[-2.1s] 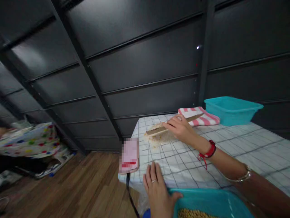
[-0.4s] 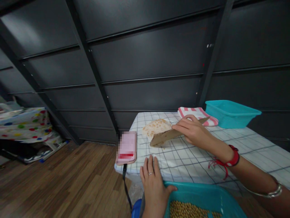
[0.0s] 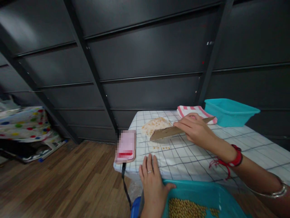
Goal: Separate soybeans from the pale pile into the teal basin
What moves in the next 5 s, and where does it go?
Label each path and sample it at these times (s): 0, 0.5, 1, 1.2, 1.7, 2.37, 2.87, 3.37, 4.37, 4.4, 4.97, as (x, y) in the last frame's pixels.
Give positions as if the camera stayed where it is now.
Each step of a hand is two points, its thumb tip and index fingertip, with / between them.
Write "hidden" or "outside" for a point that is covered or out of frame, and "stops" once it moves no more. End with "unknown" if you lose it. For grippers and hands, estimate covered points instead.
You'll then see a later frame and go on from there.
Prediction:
brown cardboard piece: (178, 130) (179, 138) (188, 143) (191, 143) (191, 142) (200, 142) (211, 158) (218, 161) (193, 134) (193, 135) (196, 136)
right hand: (186, 127)/(173, 126) (187, 135)/(174, 136) (198, 141)/(183, 143) (203, 141)/(186, 141) (203, 137)/(187, 141) (215, 139)/(198, 141) (229, 152)/(211, 158) (234, 158)/(212, 161) (200, 131)/(186, 131) (201, 132)/(186, 131) (203, 134)/(189, 133)

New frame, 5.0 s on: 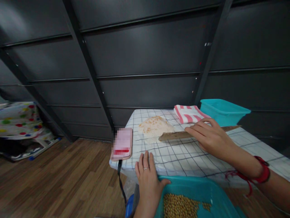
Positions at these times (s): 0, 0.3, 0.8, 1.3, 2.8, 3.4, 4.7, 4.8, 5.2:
brown cardboard piece: (191, 134) (194, 140) (209, 154) (183, 143) (168, 117) (167, 130) (155, 126) (154, 127) (156, 123)
left hand: (163, 176)/(152, 154) (164, 177)/(152, 154) (163, 177)/(151, 154) (164, 179)/(151, 154) (161, 178)/(152, 154) (164, 181)/(151, 154) (164, 179)/(152, 154) (165, 181)/(152, 154) (166, 186)/(152, 155)
right hand: (198, 132)/(185, 131) (204, 139)/(188, 137) (230, 150)/(209, 155) (192, 145)/(182, 147) (170, 114)/(162, 115) (158, 129)/(155, 130) (156, 133)/(153, 134) (156, 133)/(153, 135) (161, 128)/(155, 130)

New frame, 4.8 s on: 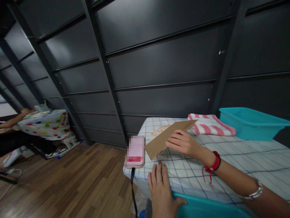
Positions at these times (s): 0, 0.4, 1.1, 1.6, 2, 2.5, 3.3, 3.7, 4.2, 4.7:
brown cardboard piece: (168, 137) (169, 133) (169, 133) (168, 135) (170, 134) (171, 132) (173, 130) (176, 129) (176, 132) (183, 126)
left hand: (181, 200)/(165, 166) (182, 206)/(165, 167) (181, 204)/(165, 166) (182, 205)/(166, 166) (182, 204)/(166, 166) (183, 202)/(166, 167) (182, 200)/(166, 166) (182, 204)/(166, 166) (180, 204)/(165, 166) (180, 201)/(165, 166)
right hand: (169, 143)/(166, 145) (174, 138)/(169, 141) (173, 137)/(168, 140) (174, 137)/(167, 140) (175, 137)/(168, 140) (179, 135)/(170, 138) (180, 135)/(172, 137) (186, 133)/(177, 137) (187, 134)/(180, 137) (191, 129)/(183, 133)

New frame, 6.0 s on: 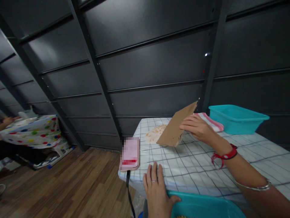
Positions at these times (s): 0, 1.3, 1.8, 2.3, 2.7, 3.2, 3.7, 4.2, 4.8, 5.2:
brown cardboard piece: (177, 125) (186, 121) (175, 119) (174, 120) (174, 125) (175, 128) (181, 134) (187, 140) stops
left hand: (173, 197)/(160, 165) (172, 194)/(160, 166) (171, 194)/(160, 166) (168, 194)/(160, 166) (168, 193)/(160, 166) (170, 194)/(160, 166) (169, 191)/(160, 166) stops
right hand: (186, 126)/(177, 130) (189, 123)/(178, 118) (172, 118)/(164, 118) (173, 120)/(164, 119) (172, 124)/(166, 125) (175, 127)/(166, 127) (184, 131)/(175, 133) (189, 138)/(181, 140) (195, 141)/(183, 142) (196, 140)/(184, 141)

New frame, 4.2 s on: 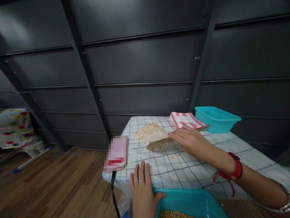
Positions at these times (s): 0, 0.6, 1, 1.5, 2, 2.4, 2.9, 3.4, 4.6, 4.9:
brown cardboard piece: (174, 138) (175, 140) (176, 139) (175, 140) (176, 142) (177, 143) (177, 145) (182, 150) (197, 153) (187, 151)
right hand: (176, 136)/(169, 138) (182, 139)/(171, 140) (183, 139)/(172, 139) (181, 139)/(172, 139) (183, 140)/(173, 141) (181, 140)/(173, 141) (179, 144)/(173, 145) (188, 148)/(179, 149) (200, 151)/(184, 149) (185, 149)/(176, 149)

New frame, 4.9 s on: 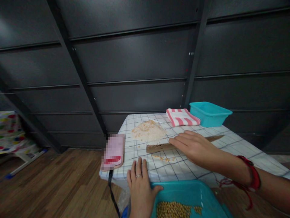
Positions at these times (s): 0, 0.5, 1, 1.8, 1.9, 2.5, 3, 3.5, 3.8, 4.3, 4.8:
brown cardboard piece: (180, 145) (193, 162) (206, 167) (195, 135) (197, 137) (196, 136) (201, 150) (198, 154) (169, 136) (163, 138) (163, 140)
right hand: (179, 143)/(171, 144) (204, 160)/(191, 170) (223, 171)/(204, 167) (197, 131)/(185, 130) (199, 133)/(185, 132) (198, 131)/(186, 131) (209, 148)/(194, 150) (210, 152)/(194, 156) (167, 134)/(160, 135) (160, 137)/(154, 139) (165, 137)/(159, 140)

